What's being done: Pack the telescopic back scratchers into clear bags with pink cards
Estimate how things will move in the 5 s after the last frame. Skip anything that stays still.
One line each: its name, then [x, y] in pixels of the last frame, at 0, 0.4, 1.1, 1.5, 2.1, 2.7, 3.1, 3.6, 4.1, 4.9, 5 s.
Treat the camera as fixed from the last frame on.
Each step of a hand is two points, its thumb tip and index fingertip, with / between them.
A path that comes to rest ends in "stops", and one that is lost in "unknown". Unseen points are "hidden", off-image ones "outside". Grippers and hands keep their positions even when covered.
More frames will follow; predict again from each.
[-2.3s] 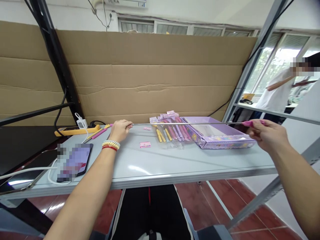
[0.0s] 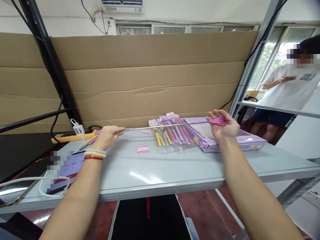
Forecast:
pink telescopic back scratcher: [162, 126] [133, 135] [150, 118] [153, 119] [149, 119] [133, 130] [131, 134] [128, 137] [133, 133] stops
left hand: [123, 131]/[127, 131] [139, 134]/[143, 132] [109, 123]/[114, 122] [105, 123]/[109, 122] [115, 126]/[119, 126] [135, 129]/[137, 129] [136, 133]/[138, 132] [135, 133]/[135, 136] [137, 132]/[141, 131] [136, 135]/[138, 133] [136, 135]/[137, 134]
right hand: [222, 112]/[218, 111] [148, 126]/[147, 123] [209, 109]/[210, 113] [226, 115]/[217, 113] [206, 109]/[198, 109] [153, 136]/[152, 126] [144, 151]/[145, 149] [145, 151]/[147, 148] [146, 151]/[146, 145] [198, 123]/[196, 122] [208, 128]/[207, 126]

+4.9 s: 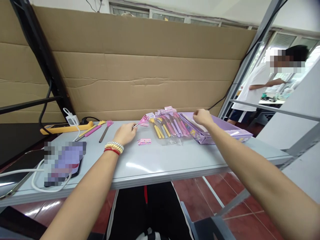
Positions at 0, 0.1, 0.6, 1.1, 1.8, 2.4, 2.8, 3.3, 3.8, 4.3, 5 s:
pink telescopic back scratcher: [134, 127] [132, 127] [132, 128] [128, 126] [129, 122] [137, 119] [153, 127] [159, 116] [153, 117] [144, 124] [145, 124]
clear plastic bag: hidden hidden hidden hidden [156, 129] [154, 137] [150, 139] [133, 123] [128, 109] [111, 113] [118, 112]
left hand: [135, 127]/[136, 126] [135, 127]/[136, 127] [135, 128]/[136, 128] [130, 126]/[131, 131] [131, 122]/[133, 123] [145, 122]/[143, 123] [148, 144]/[149, 142] [142, 129]/[140, 132] [143, 125]/[140, 124] [124, 116]/[120, 119] [129, 118]/[126, 118]
right hand: [195, 118]/[193, 117] [202, 123]/[202, 121] [203, 130]/[204, 130] unknown

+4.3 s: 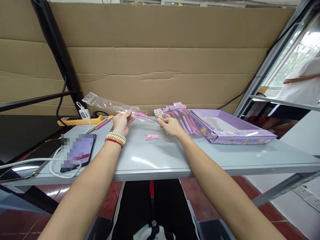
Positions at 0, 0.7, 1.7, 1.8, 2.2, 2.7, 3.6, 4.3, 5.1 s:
pink telescopic back scratcher: [151, 119] [153, 120] [152, 119] [152, 119] [148, 118] [144, 113] [141, 115] [143, 118] [137, 114]
clear plastic bag: [119, 107] [126, 106] [128, 106] [129, 106] [127, 105] [124, 109] [133, 111] [141, 116] [134, 112]
left hand: [132, 111]/[128, 113] [136, 113]/[134, 113] [138, 108]/[134, 112] [140, 109]/[135, 112] [139, 107]/[135, 112] [128, 105]/[129, 110] [134, 108]/[133, 112] [143, 113]/[144, 117] [146, 118]/[142, 118]
right hand: [157, 119]/[165, 128] [155, 121]/[165, 127] [153, 121]/[156, 120] [153, 121]/[157, 118] [154, 118]/[158, 119] [162, 120]/[160, 115] [159, 126]/[155, 117] [152, 131]/[153, 127] [150, 137]/[148, 123]

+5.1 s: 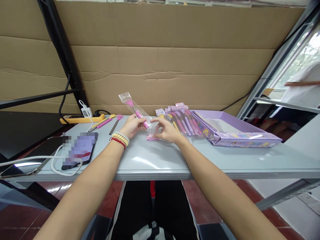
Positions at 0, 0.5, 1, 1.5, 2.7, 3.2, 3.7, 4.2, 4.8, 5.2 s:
pink telescopic back scratcher: [138, 114] [143, 114] [145, 117] [148, 114] [146, 110] [152, 113] [153, 115] [156, 117] [159, 119] [159, 120]
clear plastic bag: [136, 111] [141, 109] [144, 110] [147, 107] [150, 101] [158, 106] [159, 109] [163, 113] [164, 116] [165, 117]
pink label card: [153, 137] [153, 137] [153, 137] [153, 137] [153, 137] [155, 132] [157, 128] [178, 109] [183, 110] [184, 110]
left hand: [147, 118]/[144, 118] [151, 120]/[147, 117] [156, 124]/[150, 118] [157, 128]/[152, 117] [142, 126]/[144, 119] [143, 128]/[148, 120] [142, 127]/[147, 122] [140, 128]/[147, 124] stops
right hand: [151, 137]/[149, 123] [150, 134]/[152, 133] [151, 130]/[153, 132] [152, 127]/[157, 130] [150, 136]/[154, 134] [154, 136]/[156, 135] [155, 128]/[155, 130] [176, 113]/[179, 117] [181, 113]/[182, 117] [185, 112]/[188, 116]

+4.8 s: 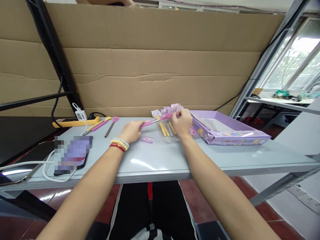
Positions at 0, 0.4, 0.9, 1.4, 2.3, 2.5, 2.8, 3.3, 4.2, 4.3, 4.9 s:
right hand: [176, 114]/[178, 117] [180, 112]/[183, 116] [182, 111]/[181, 109] [180, 111]/[179, 111] [176, 114]/[173, 110] [176, 115]/[172, 112] [174, 115]/[173, 112] [175, 115]/[171, 111] [173, 113]/[173, 110] [174, 113]/[173, 113] [173, 114]/[177, 108]

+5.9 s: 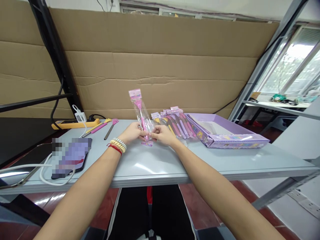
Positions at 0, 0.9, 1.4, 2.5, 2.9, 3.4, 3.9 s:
pink telescopic back scratcher: [142, 119] [146, 120] [153, 112] [187, 122] stops
clear plastic bag: [141, 113] [144, 116] [153, 107] [186, 120] stops
pink label card: [135, 94] [139, 100] [151, 85] [183, 110] [181, 110] stops
left hand: [151, 134]/[149, 129] [153, 132]/[152, 130] [144, 128]/[145, 127] [142, 131]/[143, 132] [143, 131]/[144, 132] stops
right hand: [147, 135]/[153, 135] [146, 137]/[154, 141] [150, 128]/[157, 134] [182, 127]/[187, 127] [190, 129]/[193, 129] [191, 131]/[192, 129] [188, 123]/[191, 124]

